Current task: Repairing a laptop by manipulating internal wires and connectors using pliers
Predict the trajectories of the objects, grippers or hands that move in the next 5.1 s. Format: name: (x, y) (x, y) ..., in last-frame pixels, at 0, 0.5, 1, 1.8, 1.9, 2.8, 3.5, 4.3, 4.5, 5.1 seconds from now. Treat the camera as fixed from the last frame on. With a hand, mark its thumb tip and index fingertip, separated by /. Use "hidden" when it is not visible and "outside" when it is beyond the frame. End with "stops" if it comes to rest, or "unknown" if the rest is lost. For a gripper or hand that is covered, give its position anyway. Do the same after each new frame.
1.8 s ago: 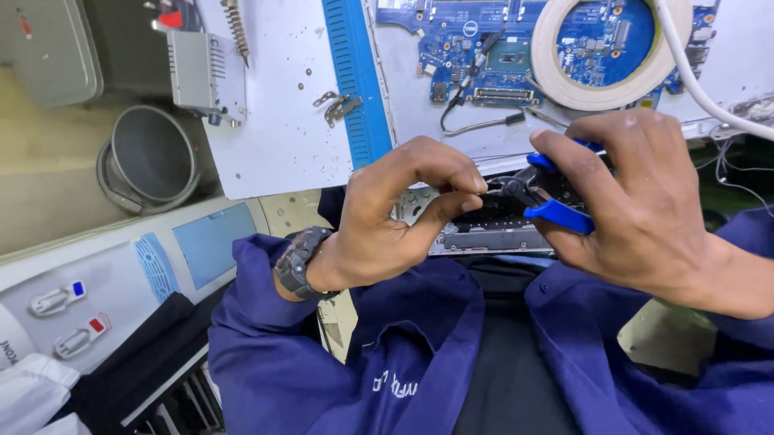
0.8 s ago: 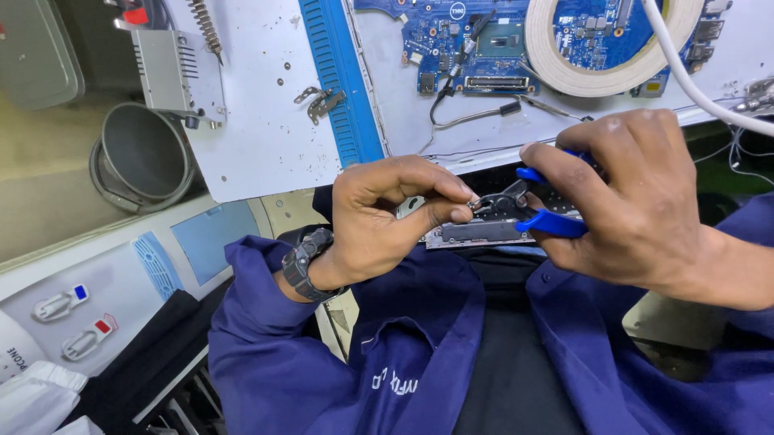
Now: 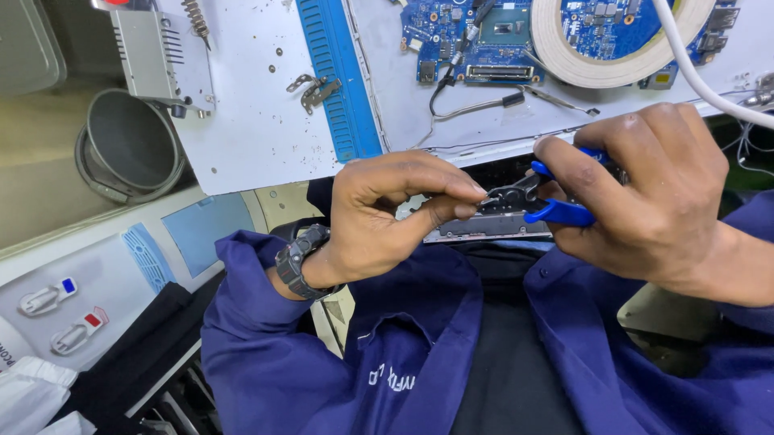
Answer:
blue-handled cutting pliers: (521, 195) (520, 196) (519, 197) (519, 196) (517, 196) (513, 207) (513, 203) (510, 209) (511, 204) (512, 200)
right hand: (567, 171)/(547, 142) (549, 187)/(541, 141) (542, 189)/(538, 141) (547, 186)/(541, 139) (538, 191)/(541, 142) (542, 209)/(528, 177) (538, 215)/(511, 187) (507, 221)/(494, 216) (509, 214)/(499, 210) (525, 211)/(507, 190)

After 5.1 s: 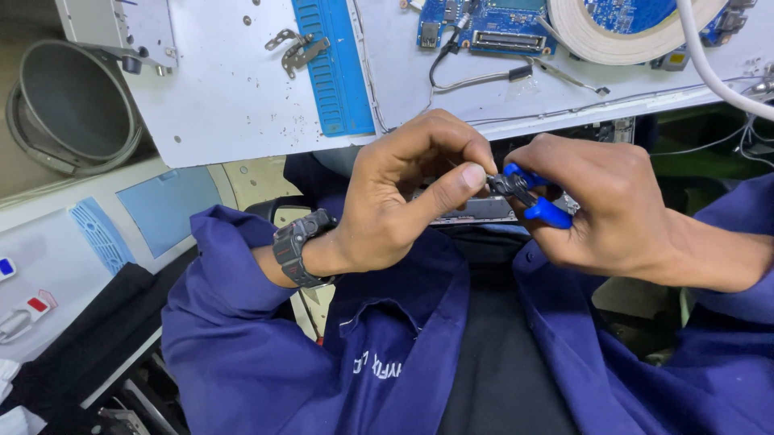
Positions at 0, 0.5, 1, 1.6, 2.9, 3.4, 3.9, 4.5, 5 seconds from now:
blue-handled cutting pliers: (515, 185) (528, 181) (529, 183) (525, 184) (524, 180) (524, 162) (533, 179) (532, 171) (537, 166)
tiny metal screw insert: (491, 180) (494, 179) (491, 187) (487, 188) (483, 174) (478, 164) (483, 177) stops
left hand: (477, 174)/(488, 168) (479, 171)/(493, 163) (481, 176)/(482, 185) (472, 171)/(478, 185) (469, 170)/(482, 159) (466, 160)/(476, 158) (473, 179)/(481, 169) stops
right hand: (528, 196)/(511, 174) (566, 181)/(550, 148) (559, 193)/(573, 144) (565, 167)/(550, 154) (561, 182)/(540, 152) (557, 142)/(564, 124) (550, 178)/(543, 141) (539, 165)/(558, 108) (550, 157)/(557, 121)

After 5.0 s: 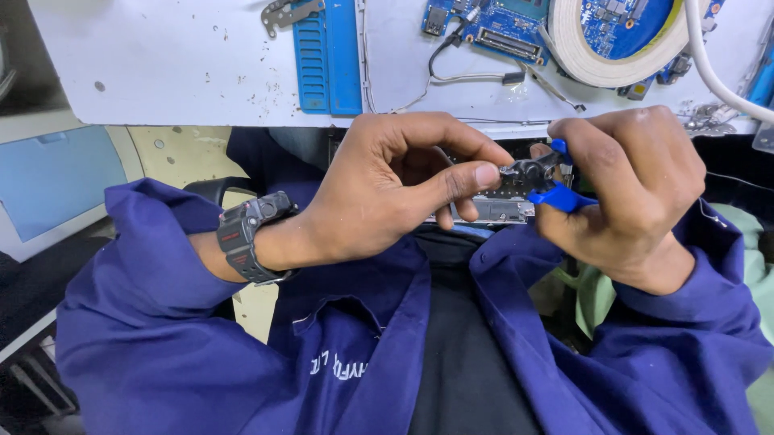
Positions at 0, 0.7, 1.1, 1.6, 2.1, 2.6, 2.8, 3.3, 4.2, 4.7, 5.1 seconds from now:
blue-handled cutting pliers: (536, 173) (531, 176) (528, 179) (525, 184) (524, 183) (524, 182) (524, 184) (526, 179) (523, 180) (530, 178) (531, 181)
tiny metal screw insert: (505, 172) (500, 174) (495, 179) (489, 186) (491, 182) (489, 183) (488, 183) (492, 180) (488, 180) (497, 175) (501, 179)
left hand: (498, 175)/(506, 170) (494, 174)/(494, 171) (489, 172)/(490, 176) (481, 177)/(485, 185) (483, 175)/(486, 188) (482, 175)/(484, 186) (479, 176)/(485, 186) (485, 172)/(487, 183) (477, 174)/(482, 181) (489, 171)/(493, 172) (501, 181)/(492, 170)
right hand: (550, 166)/(559, 132) (530, 183)/(560, 121) (532, 190)/(555, 131) (540, 173)/(551, 141) (537, 171)/(551, 136) (523, 207)/(554, 139) (523, 213)/(551, 141) (532, 188)/(553, 120) (532, 181)/(540, 133) (543, 170)/(539, 143) (544, 168)/(547, 150)

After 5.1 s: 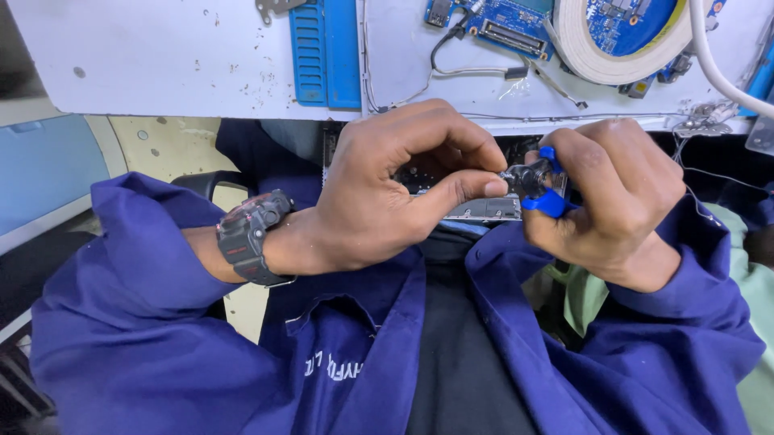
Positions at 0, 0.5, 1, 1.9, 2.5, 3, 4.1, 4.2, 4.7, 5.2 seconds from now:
left hand: (505, 179)/(497, 167) (491, 161)/(500, 166) (491, 161)/(498, 164) (500, 167)/(501, 161) (504, 176)/(505, 165) (507, 190)/(506, 178) (505, 178)/(505, 179) (504, 177)/(502, 181) stops
right hand: (545, 165)/(548, 147) (551, 167)/(546, 149) (548, 172)/(545, 145) (546, 182)/(572, 123) (569, 163)/(578, 132) (563, 155)/(571, 134) (567, 165)/(569, 144) (556, 173)/(566, 142) (561, 171)/(563, 146) (548, 179)/(566, 146)

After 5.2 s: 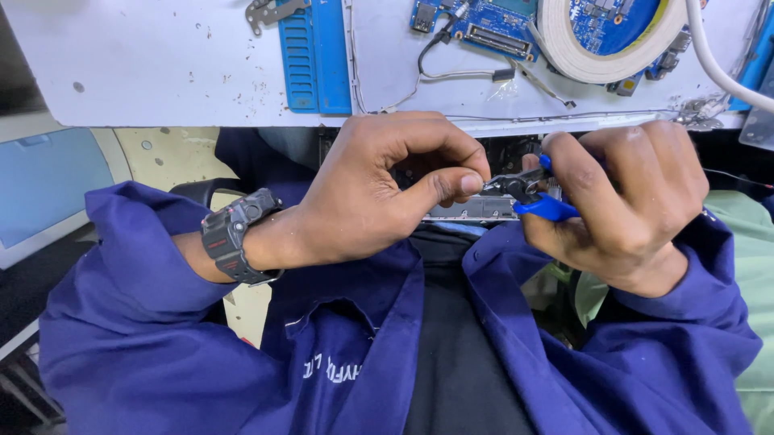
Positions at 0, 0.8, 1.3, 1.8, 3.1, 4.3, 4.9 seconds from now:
tiny metal screw insert: (486, 184) (483, 182) (485, 179) (486, 188) (491, 184) (504, 190) (495, 179)
left hand: (484, 172)/(482, 183) (475, 170)/(475, 183) (477, 165)/(478, 171) (481, 171)/(476, 184) (477, 167)/(483, 177) (496, 191)/(506, 180) (483, 172)/(501, 175)
right hand: (533, 176)/(551, 143) (529, 190)/(546, 155) (516, 196)/(546, 144) (536, 187)/(549, 154) (531, 186)/(531, 159) (512, 202)/(509, 184) (512, 188)/(531, 155)

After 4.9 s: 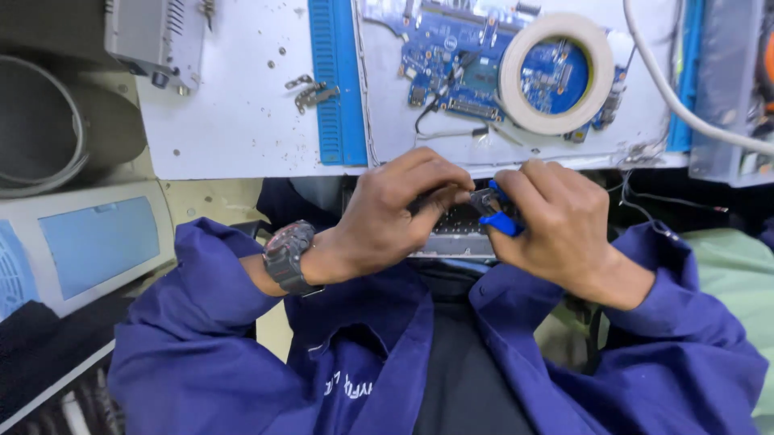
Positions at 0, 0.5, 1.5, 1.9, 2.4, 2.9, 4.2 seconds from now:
blue-handled cutting pliers: (487, 203) (504, 214) (483, 210) (484, 211) (480, 218) (478, 225) (541, 248)
tiny metal screw insert: (469, 195) (463, 199) (448, 208) (449, 210) (450, 220) (460, 223) hidden
left hand: (461, 191)/(472, 190) (449, 220)/(450, 221) (444, 212)/(449, 200) (444, 209)/(446, 202) (442, 216)/(452, 215) (449, 220)/(457, 216) (300, 136)/(311, 111)
right hand: (492, 211)/(503, 185) (509, 226)/(526, 194) (488, 210)/(501, 187) (491, 215)/(501, 190) (495, 227)/(491, 195) (492, 233)/(483, 214) (533, 248)/(535, 206)

